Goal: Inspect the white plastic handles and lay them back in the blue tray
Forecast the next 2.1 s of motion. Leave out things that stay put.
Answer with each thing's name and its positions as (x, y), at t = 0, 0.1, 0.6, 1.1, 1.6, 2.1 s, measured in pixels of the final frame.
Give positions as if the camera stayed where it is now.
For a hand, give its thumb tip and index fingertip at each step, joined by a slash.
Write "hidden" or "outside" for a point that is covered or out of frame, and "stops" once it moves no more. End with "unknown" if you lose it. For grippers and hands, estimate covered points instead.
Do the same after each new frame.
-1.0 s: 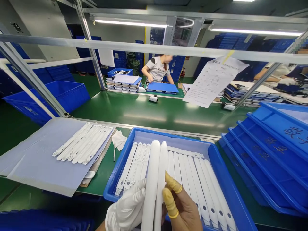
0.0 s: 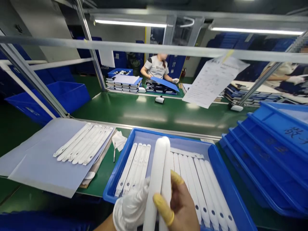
white plastic handle: (155, 189) (156, 188) (159, 190) (161, 193) (155, 179) (151, 166)
white plastic handle: (167, 186) (168, 185) (169, 190) (170, 196) (161, 164) (158, 167)
right hand: (156, 188)/(160, 168) (157, 195)/(162, 173) unknown

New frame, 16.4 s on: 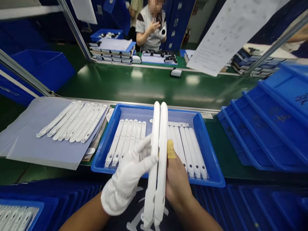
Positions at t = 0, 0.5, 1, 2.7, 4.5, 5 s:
white plastic handle: (153, 164) (161, 150) (158, 154) (162, 154) (149, 144) (149, 144)
white plastic handle: (162, 164) (174, 150) (169, 154) (175, 159) hidden (161, 159)
left hand: (159, 152)/(159, 131) (154, 168)/(164, 147) (152, 164)/(163, 148) (159, 165)/(167, 156) unknown
right hand: (166, 137)/(154, 139) (177, 151)/(169, 140) (167, 161)/(166, 146) (163, 162)/(167, 156) unknown

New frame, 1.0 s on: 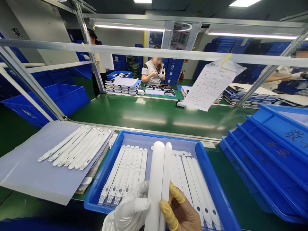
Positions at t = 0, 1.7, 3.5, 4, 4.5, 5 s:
white plastic handle: (155, 189) (160, 189) (146, 176) stops
white plastic handle: (166, 189) (172, 195) hidden (158, 196) (163, 206) (165, 212)
slim metal hand tool: hidden hidden hidden (102, 145) (150, 195) (144, 225)
left hand: (148, 201)/(159, 182) (156, 202)/(164, 192) unknown
right hand: (163, 198)/(163, 180) (160, 199)/(165, 192) unknown

